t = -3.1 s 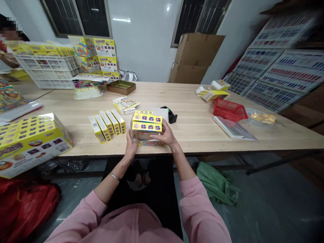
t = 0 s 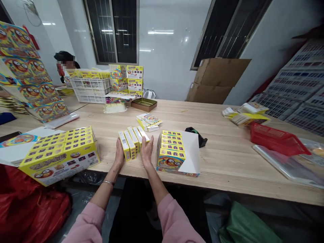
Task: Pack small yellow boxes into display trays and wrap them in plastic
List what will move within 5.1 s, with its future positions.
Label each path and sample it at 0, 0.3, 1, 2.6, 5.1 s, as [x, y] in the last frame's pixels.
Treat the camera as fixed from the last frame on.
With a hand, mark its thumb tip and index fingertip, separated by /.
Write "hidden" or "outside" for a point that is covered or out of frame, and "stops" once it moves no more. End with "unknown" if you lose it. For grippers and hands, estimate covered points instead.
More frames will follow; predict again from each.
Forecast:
pair of small yellow boxes: [141, 136] [142, 140] [138, 140] [141, 140] [132, 141]
small yellow box: [124, 146] [123, 150] [121, 148] [119, 155] [120, 150]
pair of small yellow boxes: [132, 141] [133, 145] [132, 150] [130, 151] [128, 148]
left hand: [119, 139]/[124, 136] [120, 141]/[126, 141] [115, 145]/[115, 137] [139, 174]/[136, 154] [134, 157]/[124, 133]
right hand: [144, 138]/[152, 136] [140, 142]/[146, 140] [134, 132]/[141, 132] [137, 147]/[153, 139] unknown

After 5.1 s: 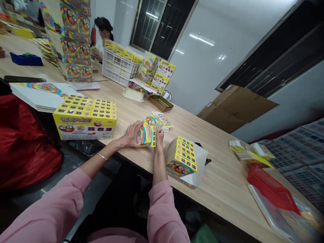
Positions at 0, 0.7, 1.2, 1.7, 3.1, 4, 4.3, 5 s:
pair of small yellow boxes: [149, 132] [155, 129] [167, 124] [252, 155] [211, 158] [196, 156] [196, 154] [193, 149]
small yellow box: [134, 135] [130, 143] [133, 134] stops
left hand: [144, 146]/[143, 121] [136, 142]/[135, 132] [133, 135]/[130, 124] [206, 137]/[207, 129] [192, 149]/[190, 147] stops

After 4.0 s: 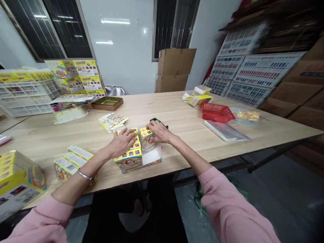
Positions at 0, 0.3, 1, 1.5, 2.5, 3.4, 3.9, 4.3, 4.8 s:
pair of small yellow boxes: [148, 138] [148, 136] [145, 134] [147, 134] [143, 131] stops
small yellow box: [65, 170] [65, 170] [65, 170] [65, 170] [60, 182] [66, 180] [46, 200] [57, 199] [91, 197]
pair of small yellow boxes: [78, 159] [78, 159] [78, 159] [78, 159] [81, 168] [81, 169] [84, 168] stops
left hand: [135, 138]/[138, 136] [134, 139]/[137, 136] [135, 137]/[138, 134] [133, 134]/[134, 131] [75, 189]/[58, 183] [81, 189]/[63, 180] [56, 214]/[37, 204] [62, 218]/[53, 207] [84, 211]/[73, 180]
right hand: [150, 139]/[146, 130] [151, 136]/[145, 127] [147, 133]/[141, 124] [146, 137]/[142, 125] [87, 161]/[89, 161] [91, 170]/[93, 164] [88, 171]/[99, 159] [70, 186]/[83, 169] [81, 220]/[101, 160]

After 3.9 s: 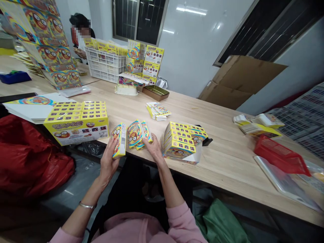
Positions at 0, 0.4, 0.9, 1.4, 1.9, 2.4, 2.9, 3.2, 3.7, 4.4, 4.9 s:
small yellow box: [119, 140] [129, 144] [170, 157] [221, 143] [199, 138] [212, 134] stops
pair of small yellow boxes: [139, 134] [147, 134] [147, 134] [147, 134] [147, 134] [144, 134] [146, 134] [147, 134] [170, 148] [216, 148] [206, 143]
left hand: [120, 152]/[117, 140] [125, 157]/[131, 147] [153, 162]/[147, 138] [182, 147]/[185, 138] [184, 148]/[188, 138] [143, 146]/[137, 131] [145, 143]/[146, 138] [148, 134]/[139, 125] [155, 144]/[159, 139] [179, 145]/[185, 134] [176, 143]/[182, 133]
right hand: [143, 137]/[148, 133] [141, 141]/[143, 134] [177, 167]/[187, 137] [224, 144]/[231, 137] [198, 140]/[200, 127] [151, 155]/[155, 145] [156, 142]/[155, 137] [150, 140]/[154, 136] [173, 166]/[186, 156] [225, 158]/[229, 140] [210, 149]/[211, 131]

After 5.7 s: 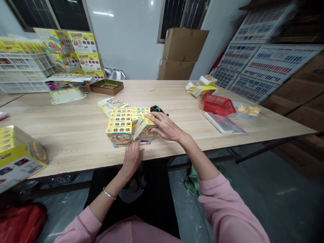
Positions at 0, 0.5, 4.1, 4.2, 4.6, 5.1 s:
pair of small yellow boxes: [145, 128] [143, 129] [145, 141] stops
cardboard display tray: [132, 143] [132, 142] [131, 154] stops
clear plastic bag: hidden hidden hidden [158, 147] [164, 171] [138, 205]
right hand: [151, 129]/[144, 116] [143, 130]/[134, 120] [184, 138]/[177, 136] [168, 168]/[157, 163] [189, 164]/[183, 157] [162, 168]/[160, 164]

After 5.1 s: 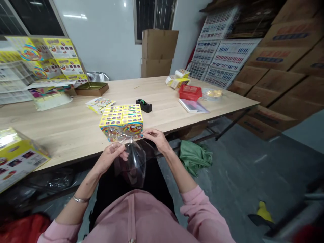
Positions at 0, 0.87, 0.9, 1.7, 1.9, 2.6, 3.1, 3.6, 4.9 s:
clear plastic bag: [132, 161] [132, 155] [134, 155] [139, 159] [141, 152] [137, 157] [138, 154] [139, 152] [142, 156]
left hand: [126, 146]/[125, 150] [124, 159]/[123, 158] [123, 160]/[122, 157] [135, 135]/[132, 135] [133, 130]/[132, 132] [134, 134]/[139, 129] [134, 135]/[138, 134] [134, 134]/[134, 136] [141, 141]/[142, 143]
right hand: [145, 133]/[145, 134] [144, 141]/[142, 137] [145, 141]/[143, 136] [154, 152]/[151, 137] [153, 127]/[152, 127] [137, 129]/[137, 135] [135, 135]/[135, 135] [138, 135]/[138, 135] [142, 146]/[141, 140]

